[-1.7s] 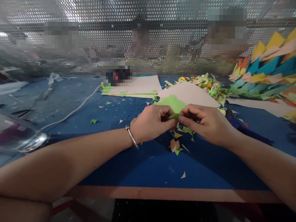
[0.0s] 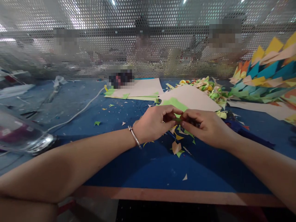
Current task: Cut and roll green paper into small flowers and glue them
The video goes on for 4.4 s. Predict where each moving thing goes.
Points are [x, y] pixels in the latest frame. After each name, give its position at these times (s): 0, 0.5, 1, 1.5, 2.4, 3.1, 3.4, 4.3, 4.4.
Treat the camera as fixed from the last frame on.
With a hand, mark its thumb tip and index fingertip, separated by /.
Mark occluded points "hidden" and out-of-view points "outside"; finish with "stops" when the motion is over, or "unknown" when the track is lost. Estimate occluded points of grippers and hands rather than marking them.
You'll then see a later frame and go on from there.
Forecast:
left hand: [176, 122]/[183, 116] [175, 111]/[172, 114] [180, 114]/[176, 117] [184, 121]/[180, 118] [179, 119]/[177, 119] [184, 123]/[178, 127] [184, 122]/[179, 125] [180, 121]/[173, 127] [180, 122]/[173, 128]
right hand: [181, 124]/[184, 127] [181, 121]/[179, 120] [183, 120]/[182, 121] [183, 119]/[185, 119] [182, 118]/[182, 118] [184, 117]/[184, 120] [182, 118]/[186, 122] [177, 122]/[183, 123] [177, 123]/[184, 124]

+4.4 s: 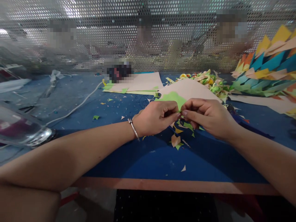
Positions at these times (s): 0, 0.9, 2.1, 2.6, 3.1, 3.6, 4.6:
small peach paper petal: [176, 141] hidden [179, 113] [177, 112] hidden hidden hidden
left hand: [179, 115]/[172, 121] [177, 144]/[176, 145] [178, 113]/[175, 109] [175, 113]/[174, 105] [174, 110]/[170, 101] [177, 108]/[171, 99] [176, 106]/[171, 98]
right hand: [176, 115]/[183, 117] [183, 109]/[188, 112] [185, 113]/[185, 116] [181, 113]/[180, 115] [181, 112]/[183, 114] [179, 111]/[184, 113] [180, 111]/[186, 114]

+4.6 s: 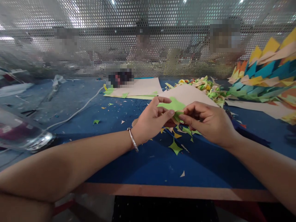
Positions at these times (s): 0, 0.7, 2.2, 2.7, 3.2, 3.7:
left hand: [176, 111]/[170, 104] [176, 115]/[178, 115] [179, 118]/[177, 109] [177, 120]/[172, 111] [180, 120]/[177, 114] [174, 115]/[176, 115]

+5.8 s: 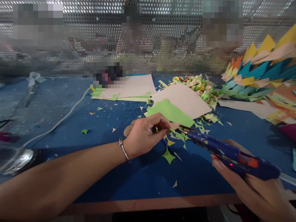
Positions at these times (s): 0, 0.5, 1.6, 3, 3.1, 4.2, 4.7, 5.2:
small green paper petal: hidden hidden [176, 133] [173, 132] [173, 132] [170, 129] [171, 130] hidden
blue hot glue gun: [231, 155] hidden [225, 159] hidden hidden [233, 140] stops
left hand: [167, 130]/[169, 130] [167, 132]/[171, 134] [168, 130]/[170, 132] [175, 135]/[172, 129] [174, 135]/[172, 129] [174, 133]/[170, 121] [173, 130]/[167, 121] [173, 130]/[166, 119]

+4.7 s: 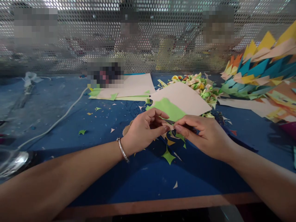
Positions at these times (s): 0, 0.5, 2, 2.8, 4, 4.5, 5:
right hand: [176, 128]/[175, 133] [177, 128]/[179, 134] [173, 128]/[174, 134] [171, 132]/[176, 135] [172, 130]/[176, 136] [173, 131]/[175, 137] [174, 131]/[177, 138]

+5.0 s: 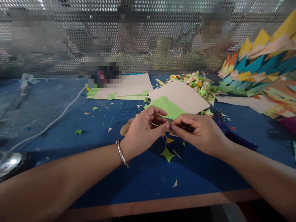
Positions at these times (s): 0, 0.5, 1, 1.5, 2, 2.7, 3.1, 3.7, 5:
blue hot glue gun: [232, 135] [232, 135] [232, 135] [232, 135] [232, 135] [232, 135] [232, 135] [241, 126] [219, 154]
left hand: [172, 126]/[166, 117] [171, 127]/[169, 116] [173, 127]/[169, 115] [170, 127]/[169, 115] [171, 123]/[168, 121] [164, 121]/[157, 113] [166, 122]/[161, 116] [168, 125]/[161, 122] [168, 128]/[162, 127]
right hand: [172, 128]/[176, 135] [173, 127]/[176, 135] [175, 126]/[177, 134] [176, 126]/[178, 133] [177, 125]/[178, 132] [190, 115]/[191, 118] [232, 138]/[233, 131] [236, 131]/[237, 129] [207, 157]/[209, 165]

